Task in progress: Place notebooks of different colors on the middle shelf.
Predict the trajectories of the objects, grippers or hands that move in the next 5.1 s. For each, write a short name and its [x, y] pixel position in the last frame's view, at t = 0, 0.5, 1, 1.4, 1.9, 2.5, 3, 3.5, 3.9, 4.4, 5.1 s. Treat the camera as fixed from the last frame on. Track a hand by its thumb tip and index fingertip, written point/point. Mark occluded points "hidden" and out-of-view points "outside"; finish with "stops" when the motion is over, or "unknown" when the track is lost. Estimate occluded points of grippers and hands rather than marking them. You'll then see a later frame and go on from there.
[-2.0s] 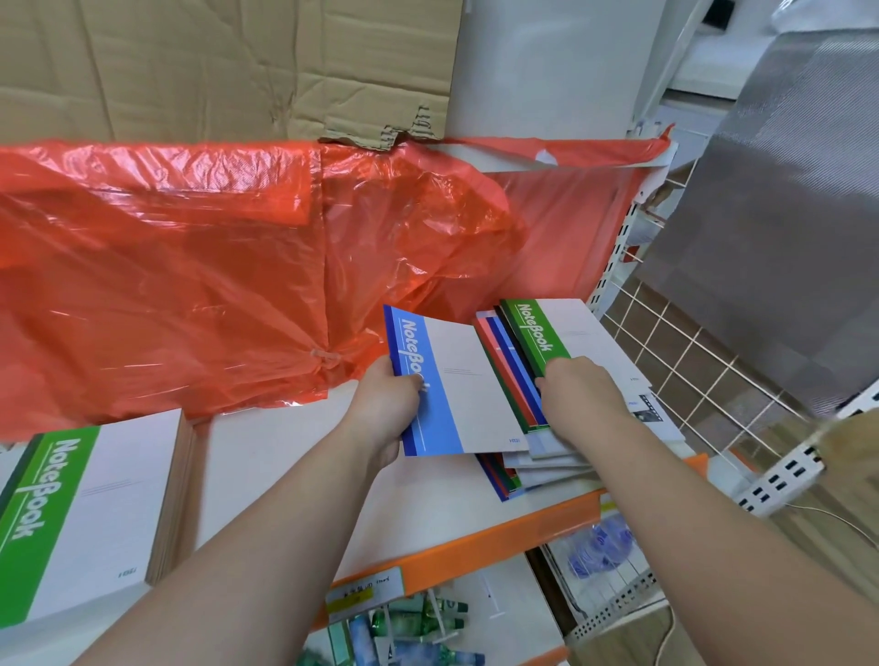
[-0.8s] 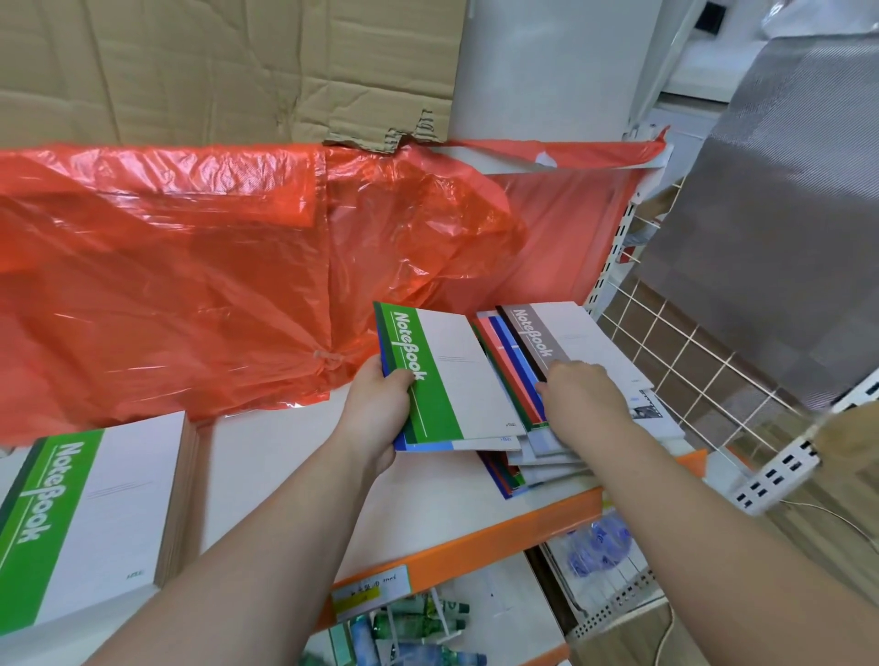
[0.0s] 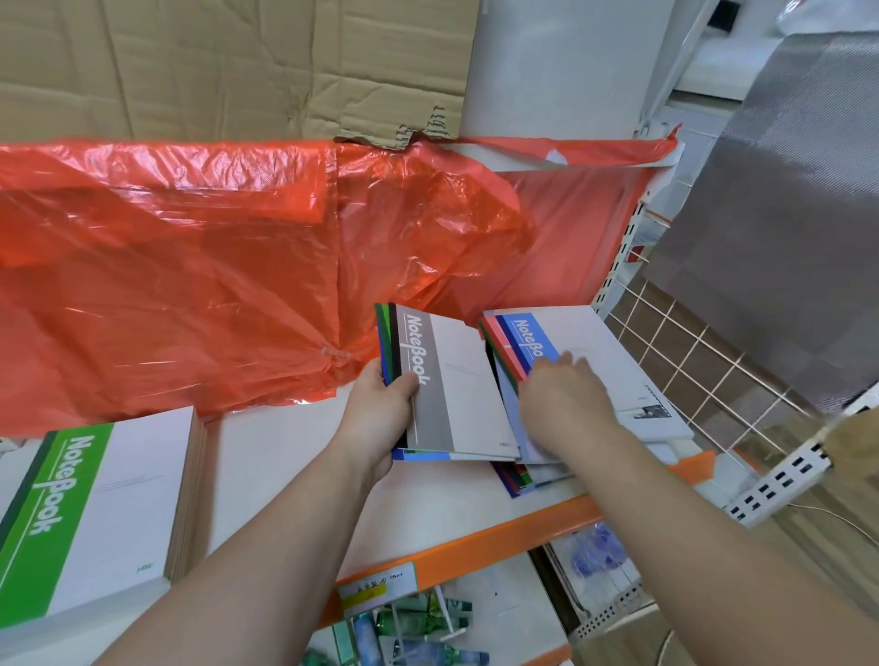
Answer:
blue and white notebook: [566, 357] [565, 359] [409, 391] [387, 407] [381, 416] [302, 374] [122, 478] [109, 491] [114, 492] [118, 496] [87, 505]
left hand: [412, 374]/[419, 355] [407, 373]/[414, 357] [361, 381]/[366, 367] [344, 415]/[345, 393] [334, 423]/[333, 397] [248, 387]/[232, 383] [40, 473]/[20, 501] [33, 484]/outside [39, 488]/[1, 512] [40, 495]/[8, 518] [256, 435]/[232, 387]
right hand: [537, 387]/[545, 370] [540, 374]/[536, 357] [434, 381]/[440, 366] [416, 409]/[409, 391] [409, 423]/[404, 408] [348, 387]/[338, 378] [151, 471]/[140, 468] [137, 479]/[143, 471] [138, 482]/[159, 470] [145, 483]/[169, 468] [283, 442]/[309, 395]

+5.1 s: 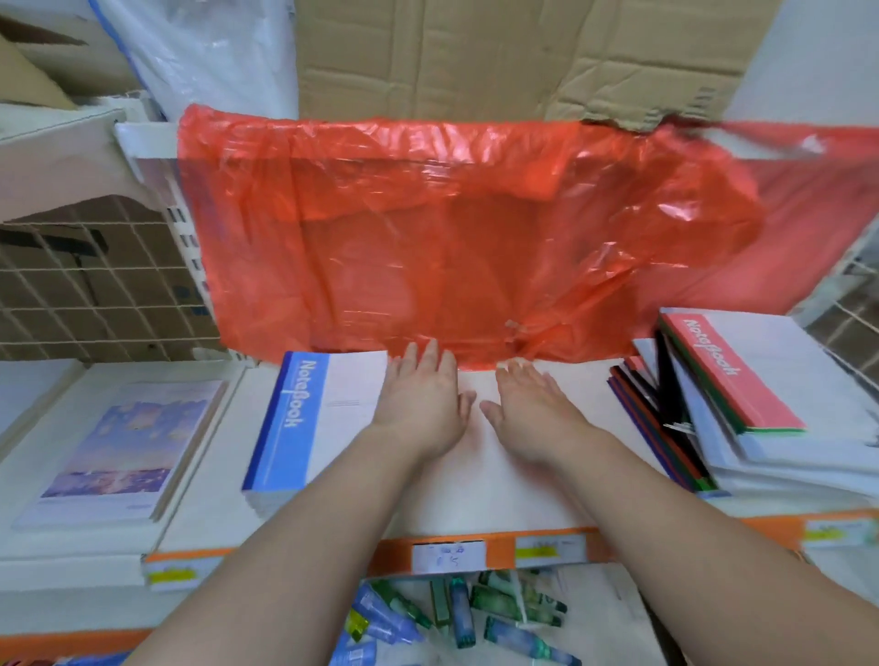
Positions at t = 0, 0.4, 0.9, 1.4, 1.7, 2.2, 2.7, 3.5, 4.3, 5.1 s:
pink and white notebook: [762, 368] [762, 368] [777, 366] [780, 366] [779, 371] [625, 373] [634, 380] hidden hidden hidden
green and white notebook: hidden hidden hidden hidden hidden [794, 371] [794, 366] [632, 375] hidden hidden
green and white notebook: hidden hidden hidden hidden hidden hidden hidden [787, 372] [634, 376] hidden
green and white notebook: hidden hidden hidden hidden hidden hidden hidden hidden [808, 377] [651, 370]
left hand: [467, 386]/[445, 342] [579, 396]/[556, 350] [644, 399]/[616, 359] [623, 384]/[593, 377] [616, 385]/[587, 379] [587, 367]/[607, 352] [596, 368]/[610, 355] [583, 366]/[596, 357] [591, 367]/[597, 359] [584, 360]/[584, 357]
right hand: [483, 398]/[501, 361] [595, 397]/[606, 370] [750, 411]/[739, 394] [772, 394]/[755, 368] [758, 393]/[738, 375] [713, 378]/[712, 368] [765, 382]/[746, 365] [760, 423]/[736, 401] [645, 386]/[638, 397] [599, 403]/[598, 411]

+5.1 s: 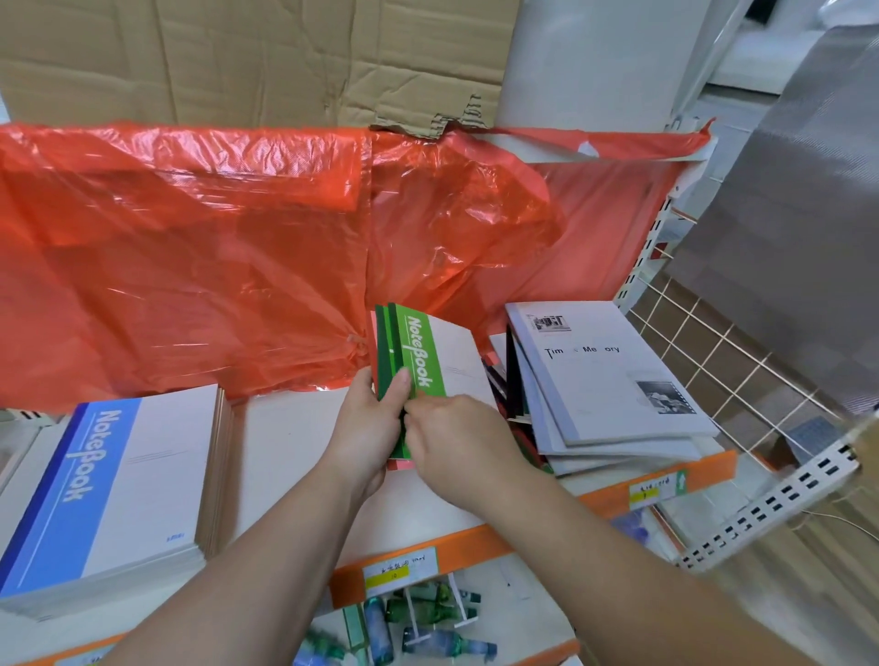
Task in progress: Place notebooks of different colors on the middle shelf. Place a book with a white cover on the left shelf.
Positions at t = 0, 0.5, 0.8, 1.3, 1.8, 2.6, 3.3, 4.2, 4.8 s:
green and white notebook: [445, 378] [400, 386] [384, 408] [382, 402] [247, 417] [111, 467] [133, 470] [133, 474] [156, 452]
left hand: [404, 371]/[406, 367] [367, 403]/[361, 384] [350, 424]/[346, 395] [340, 421]/[338, 402] [178, 414]/[172, 417] [59, 457]/[20, 487] [62, 466]/[40, 485] [59, 448]/[33, 452] [382, 416]/[362, 372]
right hand: [411, 416]/[415, 423] [436, 387]/[425, 375] [410, 407]/[410, 388] [415, 415]/[410, 399] [301, 401]/[301, 391] [173, 446]/[177, 442] [187, 448]/[194, 444] [189, 434]/[222, 427] [407, 425]/[421, 389]

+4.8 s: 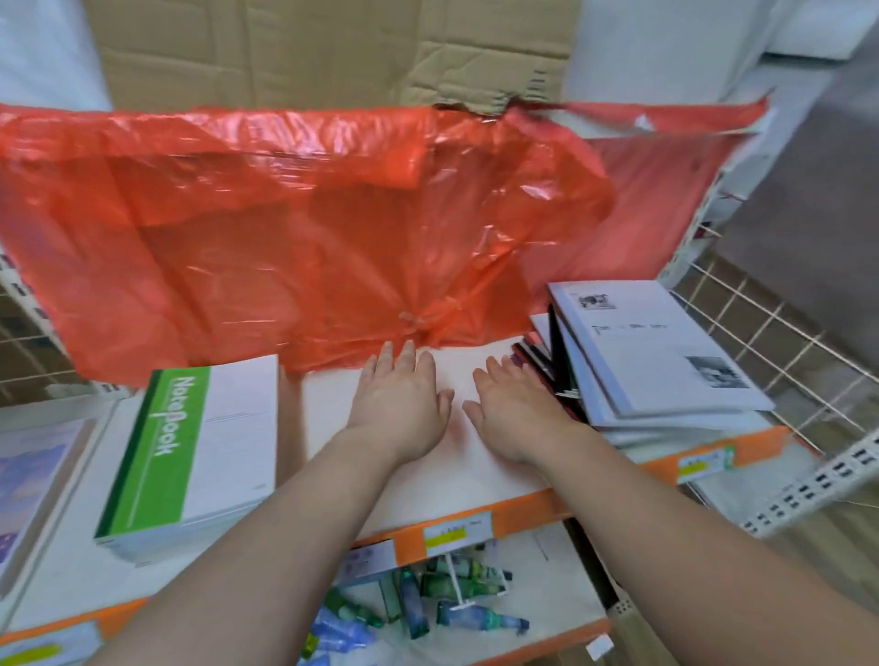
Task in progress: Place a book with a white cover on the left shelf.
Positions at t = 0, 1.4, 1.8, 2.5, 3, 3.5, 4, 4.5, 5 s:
white Time Memory book: [652, 343] [669, 346] [653, 350] [159, 498] outside outside outside outside outside
left hand: [447, 385]/[424, 345] [611, 343]/[606, 344] [568, 345]/[575, 344] [117, 500]/[113, 468] outside outside outside outside outside
right hand: [468, 396]/[477, 363] [710, 345]/[727, 353] [698, 341]/[702, 359] [305, 431]/[292, 460] outside outside outside outside outside

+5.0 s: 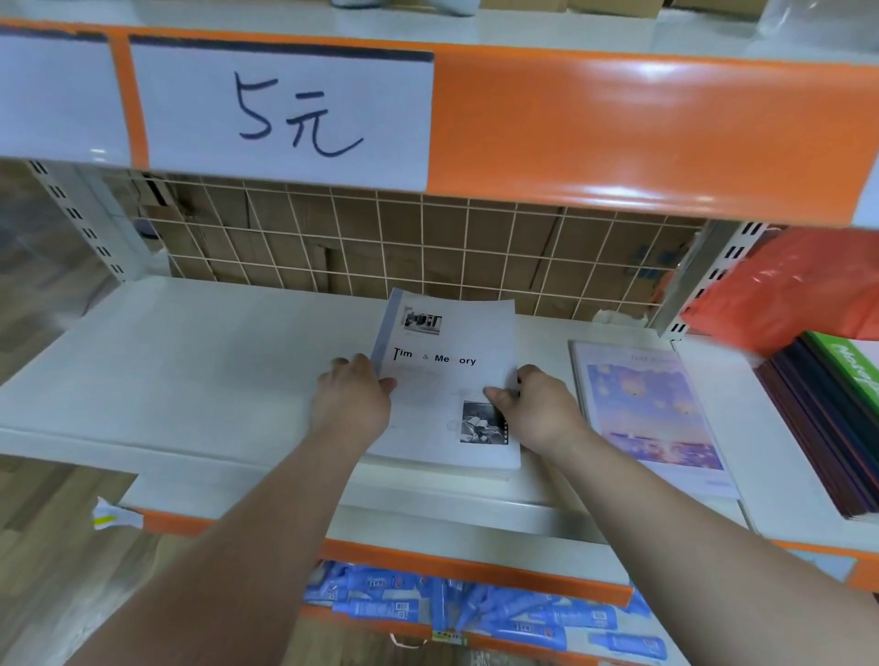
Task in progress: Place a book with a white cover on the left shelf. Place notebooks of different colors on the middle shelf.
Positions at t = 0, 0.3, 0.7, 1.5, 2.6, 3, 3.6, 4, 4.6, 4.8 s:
left hand: [388, 372]/[363, 376] [382, 374]/[356, 380] [380, 372]/[357, 382] [422, 356]/[395, 343] outside outside outside outside outside outside
right hand: [491, 384]/[514, 391] [490, 388]/[513, 388] [488, 389]/[510, 403] [514, 375]/[527, 371] outside outside outside outside outside outside

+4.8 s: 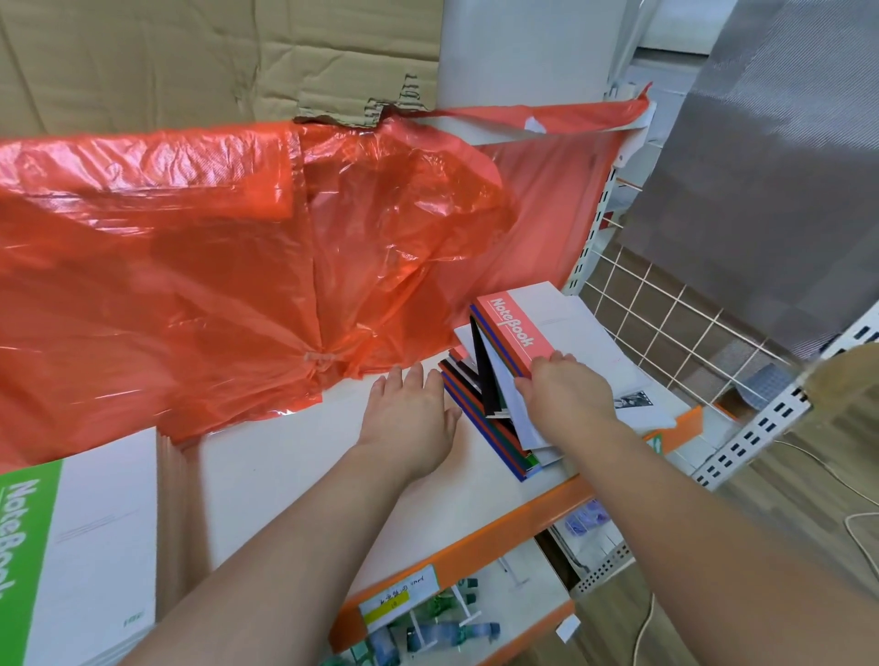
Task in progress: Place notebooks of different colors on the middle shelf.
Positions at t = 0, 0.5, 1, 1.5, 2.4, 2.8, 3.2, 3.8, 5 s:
pink and white notebook: [549, 330] [545, 335] [458, 356] [444, 391] [433, 390] hidden hidden hidden hidden
blue and white notebook: hidden hidden [545, 339] [541, 333] [504, 347] [421, 384] [422, 386] hidden hidden
pink and white notebook: hidden hidden hidden hidden hidden [543, 341] [543, 339] [431, 372] hidden
green and white notebook: hidden hidden hidden hidden hidden hidden hidden [541, 347] [402, 380]
left hand: [455, 404]/[434, 371] [457, 401]/[436, 369] [439, 349]/[457, 368] [403, 388]/[408, 372] [402, 376]/[410, 363] [396, 383]/[404, 365] [393, 385]/[403, 367] [397, 360]/[411, 361] [388, 387]/[389, 375]
right hand: [520, 372]/[539, 369] [555, 379]/[544, 360] [465, 417]/[459, 389] [523, 378]/[539, 374] [499, 388]/[491, 372] [511, 391]/[507, 379] [553, 390]/[540, 369] [413, 420]/[415, 409] [403, 456]/[415, 456]

